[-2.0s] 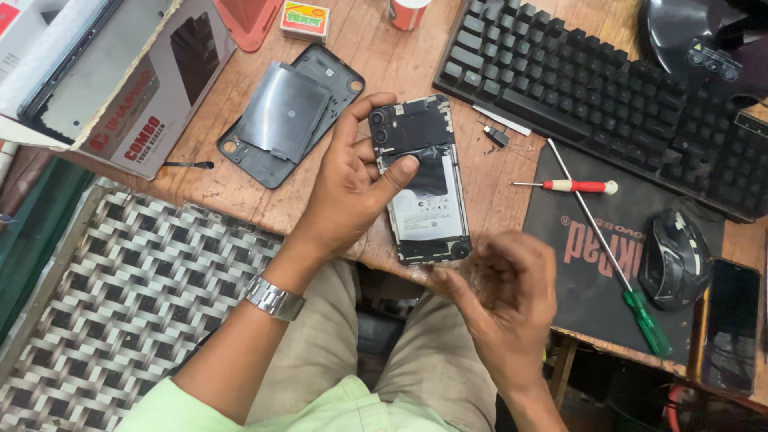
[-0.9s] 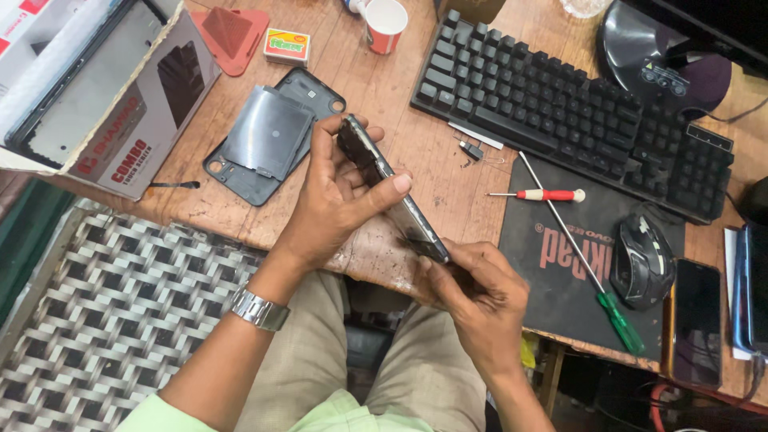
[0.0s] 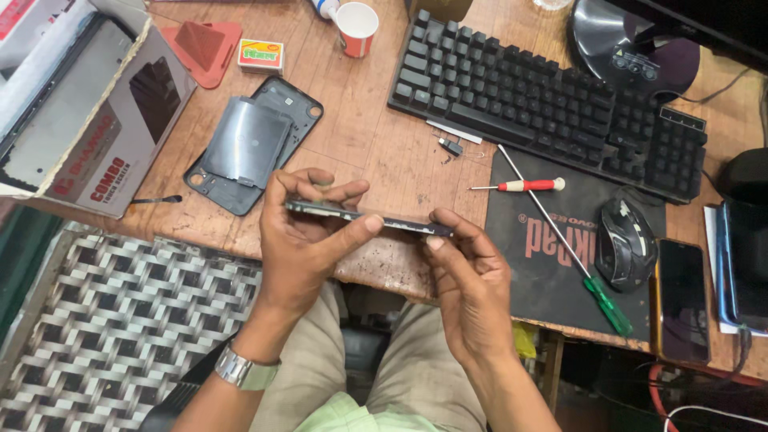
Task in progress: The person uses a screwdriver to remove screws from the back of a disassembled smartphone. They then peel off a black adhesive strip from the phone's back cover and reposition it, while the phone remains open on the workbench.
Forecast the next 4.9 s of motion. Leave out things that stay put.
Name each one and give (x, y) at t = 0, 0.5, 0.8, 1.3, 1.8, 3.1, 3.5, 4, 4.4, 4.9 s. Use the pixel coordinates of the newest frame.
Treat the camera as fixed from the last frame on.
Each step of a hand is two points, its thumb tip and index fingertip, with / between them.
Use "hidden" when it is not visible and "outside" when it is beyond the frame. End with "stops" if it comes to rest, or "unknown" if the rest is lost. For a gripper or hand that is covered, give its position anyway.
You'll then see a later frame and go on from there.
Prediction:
opened smartphone without back cover: (367, 220) (367, 222) (367, 223) (365, 225) (364, 226) (390, 199) (386, 198) (394, 200) (391, 198) (388, 195)
left hand: (370, 223)/(319, 193) (372, 231)/(319, 198) (374, 232)/(319, 201) (380, 238)/(320, 206) (382, 240)/(321, 208) (382, 166)/(356, 132) (390, 169)/(364, 131) (409, 158)/(379, 135) (392, 144)/(360, 119) (391, 155)/(343, 125)
right hand: (437, 244)/(440, 215) (447, 241)/(438, 214) (447, 240)/(440, 213) (454, 240)/(449, 227) (451, 237)/(452, 232) (451, 263)/(441, 235) (449, 265)/(437, 246) (458, 249)/(448, 230) (448, 256)/(447, 227) (445, 258)/(428, 231)

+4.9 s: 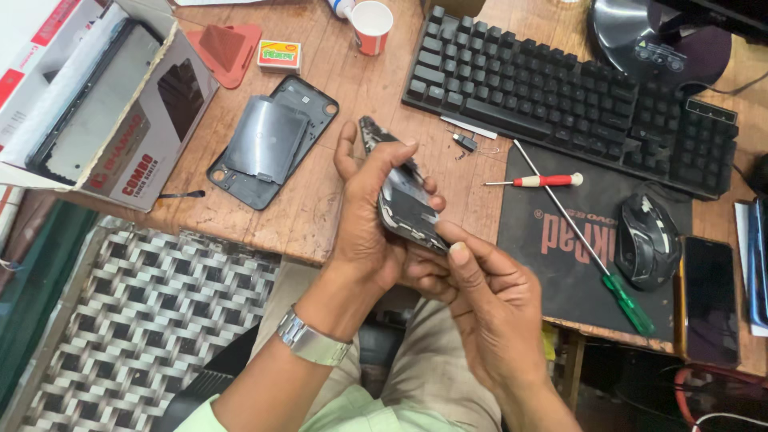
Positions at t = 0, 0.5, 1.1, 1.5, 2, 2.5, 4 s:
opened smartphone without back cover: (402, 190) (394, 189) (398, 192) (391, 191) (390, 191) (393, 187) (390, 176)
left hand: (404, 149)/(357, 121) (406, 144)/(343, 116) (416, 175)/(347, 124) (409, 170)/(338, 122) (415, 172)/(335, 124) (424, 190)/(344, 118) (441, 190)/(336, 104)
right hand: (459, 253)/(442, 226) (444, 255)/(439, 226) (449, 255)/(444, 232) (440, 262)/(438, 238) (438, 257)/(434, 229) (438, 255)/(442, 238) (443, 266)/(441, 242)

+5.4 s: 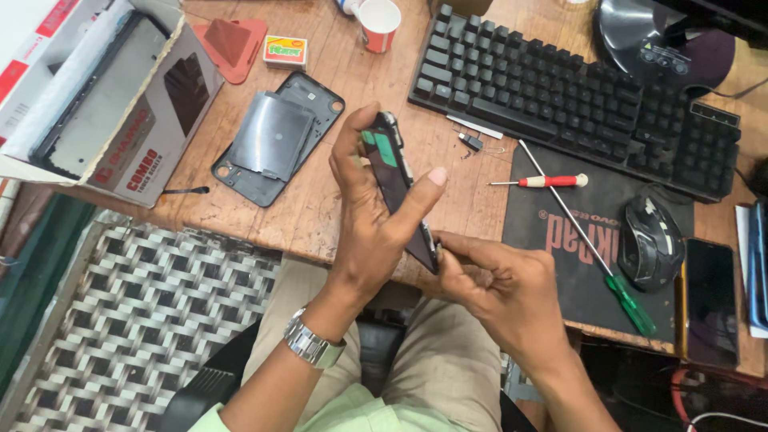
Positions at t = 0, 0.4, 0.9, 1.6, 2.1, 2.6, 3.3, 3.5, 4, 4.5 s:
opened smartphone without back cover: (398, 190) (394, 194) (374, 189) (364, 192) (371, 189) (380, 189) (380, 190) (379, 193) (373, 177) (391, 188)
left hand: (436, 176)/(366, 113) (415, 185)/(345, 114) (382, 193)/(330, 108) (354, 186)/(310, 115) (350, 175)/(332, 105) (364, 177)/(342, 106) (375, 178)/(345, 105) (371, 177)/(342, 107) (367, 169)/(318, 107) (393, 180)/(333, 118)
right hand: (441, 261)/(441, 234) (433, 264)/(438, 240) (413, 267)/(416, 247) (412, 269)/(415, 251) (387, 276)/(451, 226) (395, 268)/(446, 230) (416, 270)/(416, 240) (416, 265)/(415, 237) (412, 256)/(420, 231) (421, 264)/(424, 241)

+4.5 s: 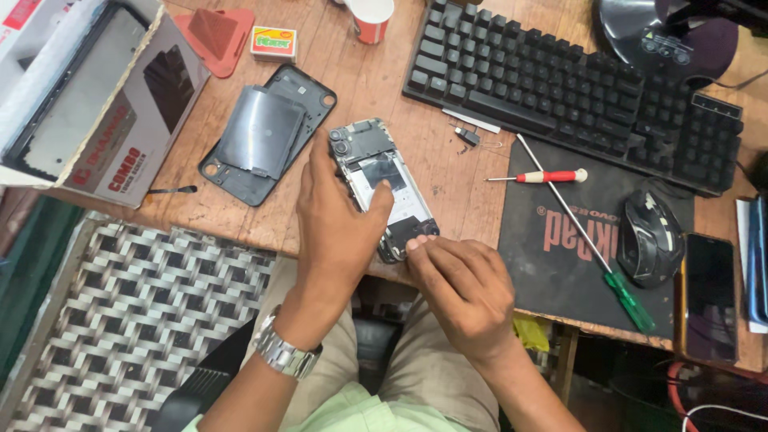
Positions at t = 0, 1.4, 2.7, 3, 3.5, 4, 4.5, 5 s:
left hand: (385, 179)/(321, 115) (394, 257)/(388, 231) (400, 263)/(393, 232) (399, 260)/(391, 234) (395, 259)/(393, 228) stops
right hand: (415, 266)/(416, 244) (432, 243)/(431, 216) (440, 243)/(452, 214) (440, 243)/(454, 211) (441, 244)/(455, 208) (442, 241)/(456, 203) (431, 251)/(426, 221) (433, 250)/(429, 220)

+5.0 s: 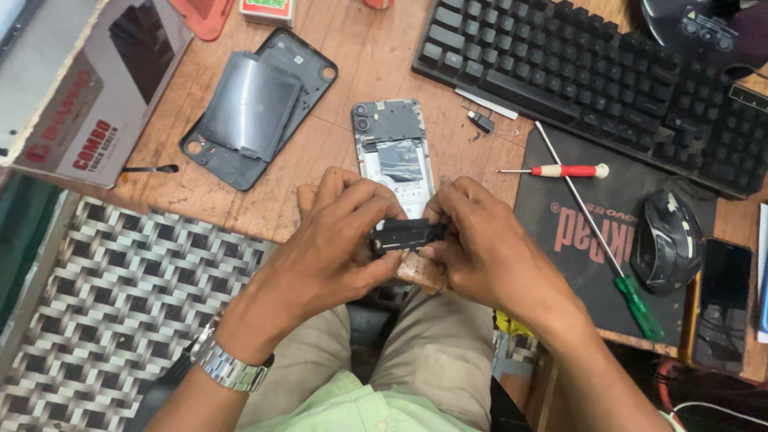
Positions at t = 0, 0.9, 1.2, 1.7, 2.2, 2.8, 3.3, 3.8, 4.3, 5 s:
small red and white screwdriver: (562, 170) (562, 170) (562, 170) (562, 170) (562, 170) (562, 170) (562, 170) (537, 200) (473, 275) (462, 300)
long green-handled screwdriver: (598, 234) (598, 234) (598, 234) (598, 234) (598, 234) (581, 223) (579, 215) (590, 237) stops
right hand: (437, 250)/(435, 217) (446, 244)/(449, 190) (451, 241)/(454, 194) (581, 217)/(641, 195) (622, 246)/(695, 232) (582, 225)/(596, 213) (583, 219)/(602, 196) (550, 218)/(553, 203) (487, 289)/(478, 265) (452, 298)/(467, 287)

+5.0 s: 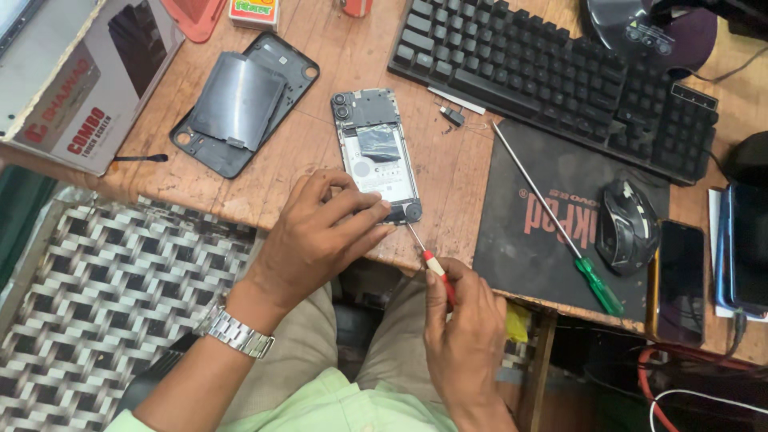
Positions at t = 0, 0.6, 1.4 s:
small red and white screwdriver: (437, 270) (415, 258) (412, 257)
right hand: (430, 277)/(443, 266) (407, 277)/(414, 247) (404, 279)/(404, 256)

